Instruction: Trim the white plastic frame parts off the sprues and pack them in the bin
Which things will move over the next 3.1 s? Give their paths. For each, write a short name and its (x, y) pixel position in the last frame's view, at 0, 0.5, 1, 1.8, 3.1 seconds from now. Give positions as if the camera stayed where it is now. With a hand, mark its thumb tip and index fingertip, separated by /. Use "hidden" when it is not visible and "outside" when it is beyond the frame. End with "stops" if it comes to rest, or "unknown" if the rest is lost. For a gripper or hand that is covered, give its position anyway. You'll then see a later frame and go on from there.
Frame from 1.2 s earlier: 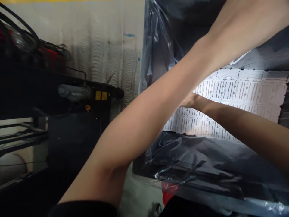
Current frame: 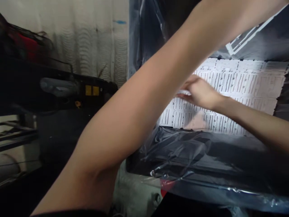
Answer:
single white plastic frame: (182, 92) (222, 58) (174, 78) (173, 89) (172, 88)
right hand: (183, 95)/(179, 89) (210, 65)/(213, 70) (170, 81)/(172, 78) (169, 90)/(169, 89) (165, 94)/(165, 80)

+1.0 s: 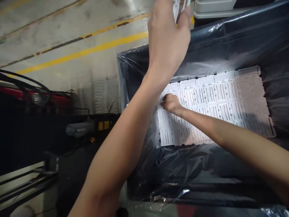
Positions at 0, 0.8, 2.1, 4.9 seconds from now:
bunch of white plastic frames: (181, 8) (181, 15) hidden hidden
single white plastic frame: (163, 101) (164, 110) stops
left hand: (176, 13)/outside (184, 13)/(181, 0) unknown
right hand: (162, 105)/(162, 102) (162, 112)/(162, 110) (160, 116)/(158, 104) (155, 119)/(157, 101)

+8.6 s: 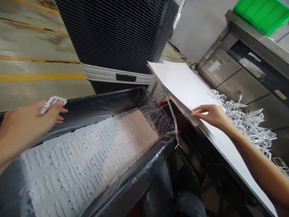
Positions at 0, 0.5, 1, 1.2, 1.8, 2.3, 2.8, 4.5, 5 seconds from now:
bunch of white plastic frames: hidden hidden hidden (188, 134) (206, 136) (209, 134) (207, 110) (258, 216) outside
white paper liner sheet: hidden hidden hidden hidden hidden hidden (213, 109) (236, 213) outside
large white paper sheet: (187, 87) (181, 86) (195, 92) (200, 96) (200, 96) (205, 97) (210, 84) (196, 86) (196, 86)
right hand: (192, 113)/(193, 113) (191, 117)/(192, 112) (197, 115)/(194, 108) (212, 130)/(205, 113) (221, 145)/(217, 129) (225, 139)/(219, 124) (254, 109)/(242, 108) unknown

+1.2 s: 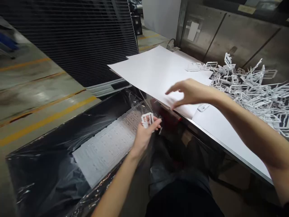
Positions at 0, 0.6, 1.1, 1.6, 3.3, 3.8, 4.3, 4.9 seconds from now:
bunch of white plastic frames: (147, 119) (171, 117) (172, 115) (168, 91) (145, 179) (81, 185) hidden outside
white paper liner sheet: hidden hidden hidden (176, 87) (136, 177) (81, 186) (7, 154) (61, 164)
large white paper sheet: (159, 75) (159, 75) (170, 76) (162, 61) (138, 71) stops
left hand: (163, 119)/(158, 120) (186, 115)/(177, 111) (188, 112)/(177, 111) (181, 93)/(173, 91) (147, 200)/(146, 168) (68, 196)/(86, 170) unknown
right hand: (171, 110)/(165, 95) (192, 122)/(187, 106) (192, 115)/(186, 101) (206, 71)/(197, 75) unknown

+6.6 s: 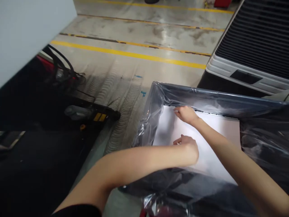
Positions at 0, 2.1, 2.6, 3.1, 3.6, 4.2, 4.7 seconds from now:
right hand: (174, 115)/(175, 112) (168, 109)/(165, 110) (168, 109)/(165, 110) (168, 113)/(167, 107) (161, 117)/(164, 106) stops

